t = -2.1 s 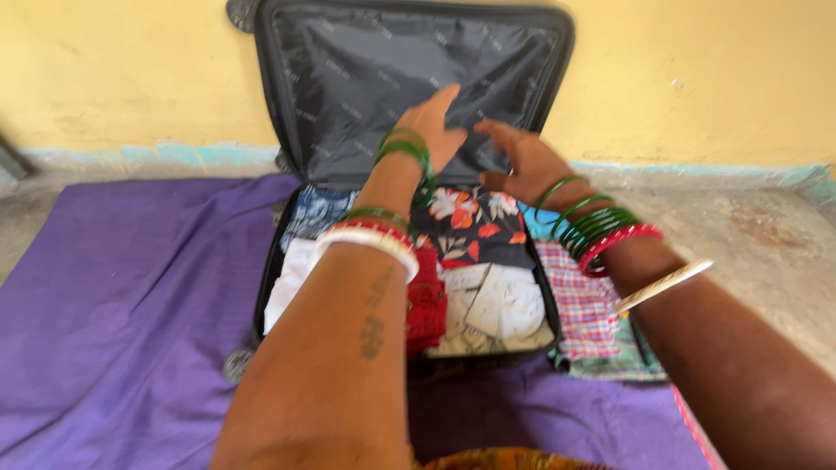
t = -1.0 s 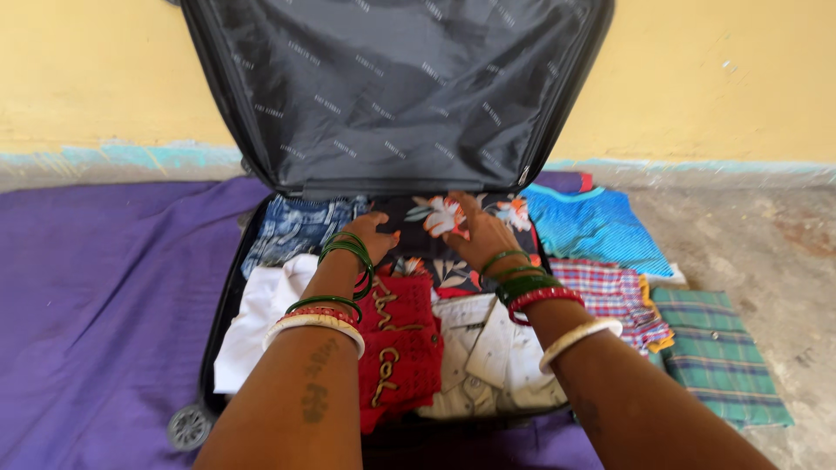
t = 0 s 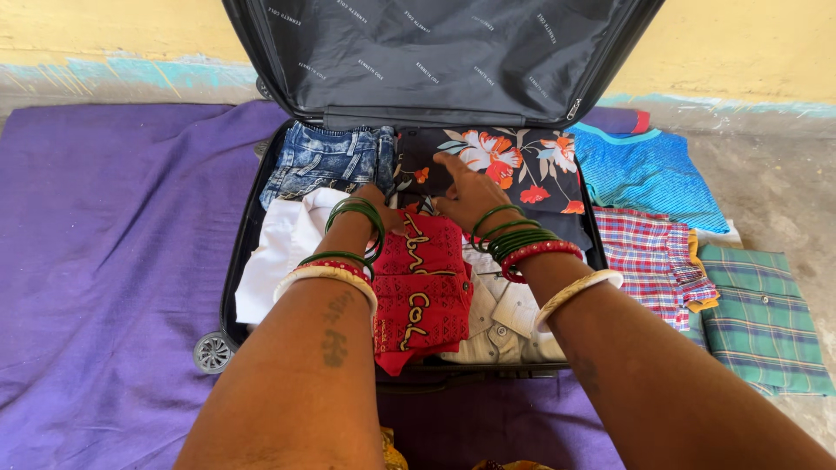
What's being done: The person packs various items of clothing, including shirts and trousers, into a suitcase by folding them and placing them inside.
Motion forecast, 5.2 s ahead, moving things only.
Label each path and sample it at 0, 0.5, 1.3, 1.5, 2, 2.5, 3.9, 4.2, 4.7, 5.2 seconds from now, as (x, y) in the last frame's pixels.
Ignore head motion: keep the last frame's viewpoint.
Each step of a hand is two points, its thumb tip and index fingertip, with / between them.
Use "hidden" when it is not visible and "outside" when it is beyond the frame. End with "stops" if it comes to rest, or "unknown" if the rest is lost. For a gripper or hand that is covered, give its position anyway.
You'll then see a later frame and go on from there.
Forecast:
red folded garment with dark trim: (419, 287) (433, 280) (516, 239) (481, 260) (488, 262) (503, 204) (491, 205) (495, 206) (450, 179) (455, 210)
left hand: (401, 231)/(378, 216) (434, 225)/(435, 206) (463, 177)/(462, 192) (442, 168)/(435, 186) (459, 215)/(453, 190) (457, 165)/(439, 140) (454, 182)/(416, 187) (436, 175)/(419, 163) (340, 114)/(324, 97) (455, 176)/(434, 140)
right hand: (437, 203)/(439, 154) (449, 223)/(449, 170) (499, 182)/(527, 161) (492, 204)/(488, 196) (466, 250)/(495, 190) (571, 188)/(592, 173) (520, 231)/(572, 169) (571, 188)/(588, 153) (599, 165)/(593, 163) (516, 189)/(540, 148)

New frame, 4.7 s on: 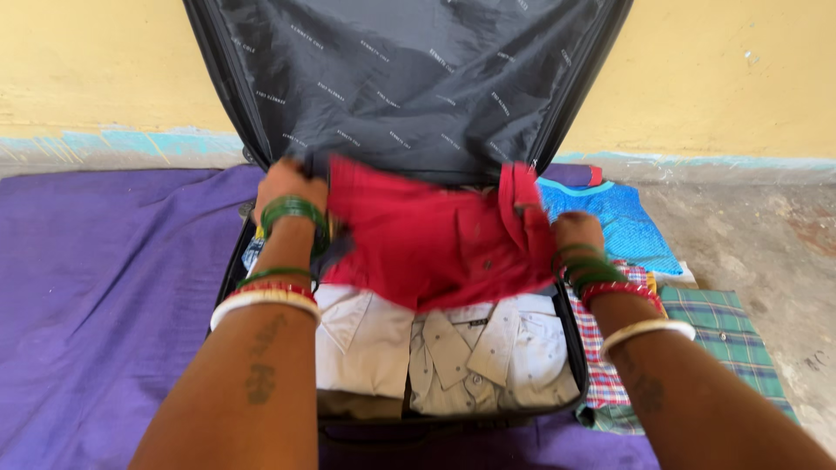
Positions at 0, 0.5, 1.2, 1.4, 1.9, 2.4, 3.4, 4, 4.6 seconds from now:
red folded garment with dark trim: (421, 235) (426, 263) (432, 265) (435, 261) (442, 266) (431, 261) (438, 253) (433, 261) (439, 258)
left hand: (318, 182)/(303, 167) (425, 233)/(405, 201) (435, 253)/(426, 226) (441, 232)/(435, 212) (447, 232)/(447, 217) (443, 242)/(443, 240) (433, 211)/(432, 215) (445, 229)/(444, 217) (447, 226)/(443, 209)
right hand: (555, 218)/(550, 216) (481, 242)/(500, 205) (527, 260)/(544, 215) (562, 261)/(578, 236) (554, 253)/(569, 232) (486, 264)/(492, 222) (572, 240)/(599, 208) (456, 282)/(452, 238) (521, 255)/(544, 212)

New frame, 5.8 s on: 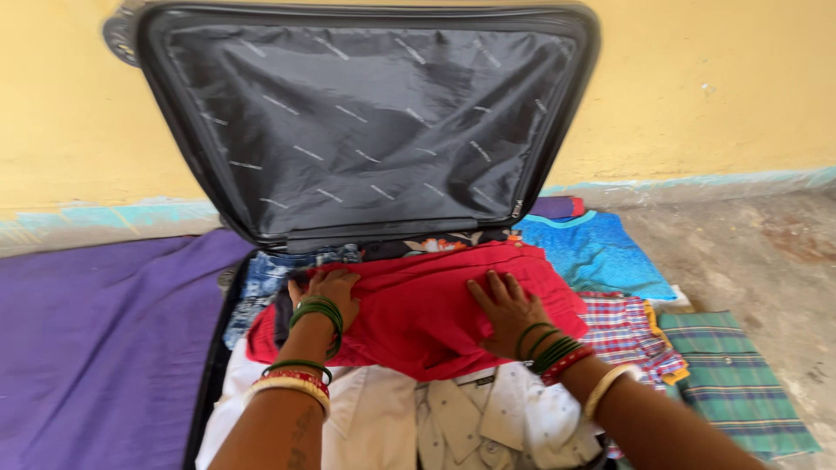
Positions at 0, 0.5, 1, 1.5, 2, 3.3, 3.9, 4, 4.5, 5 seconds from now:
red folded garment with dark trim: (408, 311) (395, 311) (431, 313) (403, 311) (400, 314) (359, 319) (370, 316) (369, 316) (466, 290) (470, 279)
left hand: (354, 301)/(355, 274) (355, 286)/(349, 251) (405, 305)/(400, 266) (501, 295)/(495, 246) (498, 311)/(499, 259) (323, 258)/(329, 262) (318, 264)/(325, 261) (320, 261)/(326, 263) (398, 269)/(386, 275) (397, 265)/(386, 260)
right hand: (482, 342)/(472, 278) (414, 315)/(411, 270) (486, 303)/(484, 261) (566, 297)/(562, 306) (534, 288)/(541, 301) (383, 256)/(388, 249) (409, 289)/(428, 289) (408, 293)/(420, 292) (523, 263)/(529, 268) (513, 251)/(520, 236)

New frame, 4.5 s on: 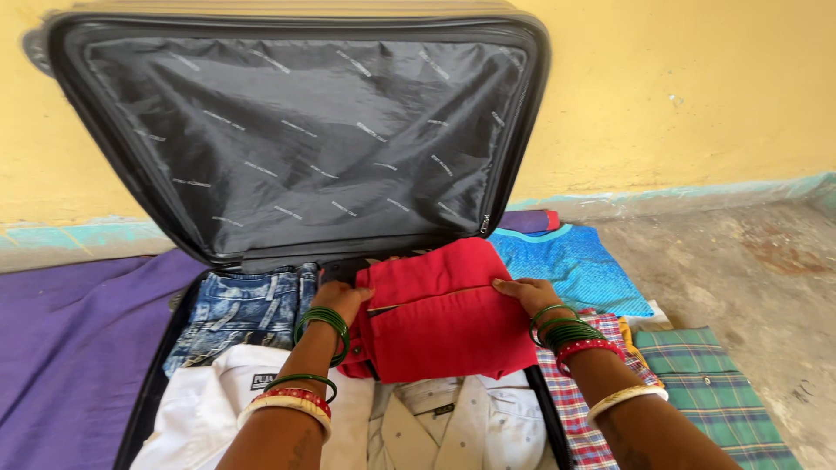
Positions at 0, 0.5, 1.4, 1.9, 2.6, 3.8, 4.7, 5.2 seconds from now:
red folded garment with dark trim: (438, 313) (442, 302) (487, 307) (548, 299) (573, 245) (560, 270) stops
left hand: (367, 292)/(356, 298) (366, 288)/(355, 283) (429, 309)/(403, 285) (487, 285)/(464, 257) (534, 245)/(503, 222) (516, 311)/(515, 278) (480, 272)/(473, 203) (382, 307)/(366, 242)
right hand: (497, 283)/(505, 287) (483, 272)/(492, 255) (529, 310)/(534, 286) (581, 291)/(593, 271) (608, 245)/(629, 222) (566, 308)/(568, 266) (480, 266)/(488, 208) (414, 292)/(407, 228)

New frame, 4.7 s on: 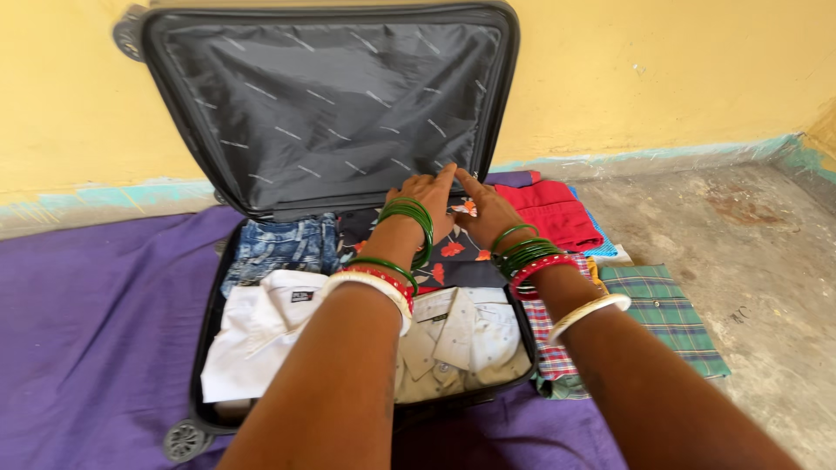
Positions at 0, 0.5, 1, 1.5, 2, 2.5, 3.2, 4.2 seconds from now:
black floral shirt: (441, 251) (441, 251) (441, 251) (441, 251) (398, 268) (401, 266) (398, 264) (404, 260)
left hand: (454, 222)/(446, 162) (369, 255)/(352, 198) (348, 287)/(330, 247) (361, 298)/(343, 257) (376, 298)/(362, 248) (378, 305)/(374, 254) (387, 301)/(387, 262) (375, 273)/(369, 239)
right hand: (454, 219)/(460, 168) (396, 240)/(389, 182) (424, 286)/(419, 238) (428, 290)/(419, 245) (454, 262)/(451, 232) (451, 270)/(468, 241) (439, 283)/(445, 230) (449, 225)/(431, 208)

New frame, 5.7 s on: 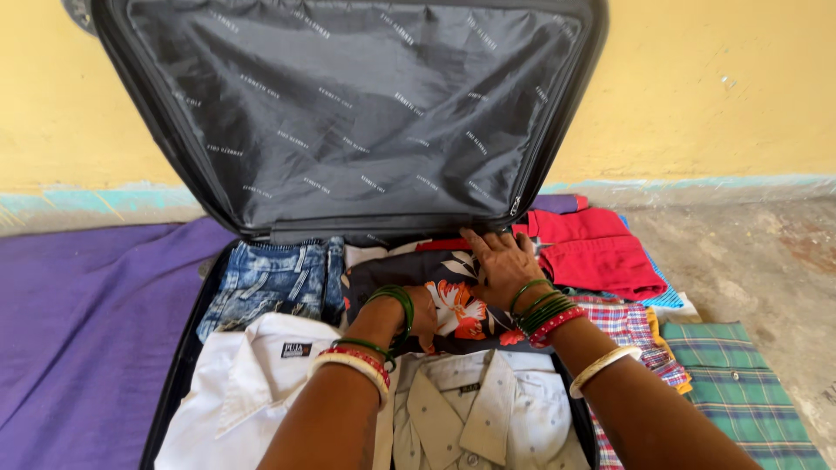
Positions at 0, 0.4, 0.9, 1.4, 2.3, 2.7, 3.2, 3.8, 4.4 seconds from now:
black floral shirt: (444, 303) (439, 319) (438, 320) (474, 264) (471, 330) (474, 333) (484, 343) (492, 340) (519, 307)
left hand: (430, 353)/(431, 344) (418, 297)/(428, 295) (386, 314)/(391, 256) (418, 242)/(418, 212) (410, 300)/(376, 284) (406, 302)/(374, 286) (423, 303)/(375, 278) (446, 291)/(441, 279) (457, 219)/(457, 216)
right hand: (473, 294)/(463, 227) (487, 299)/(488, 272) (491, 306)/(485, 271) (524, 247)/(518, 216) (483, 300)/(493, 283) (500, 319)/(522, 294) (495, 335)/(517, 314) (507, 334)/(518, 308) (547, 272)/(537, 277)

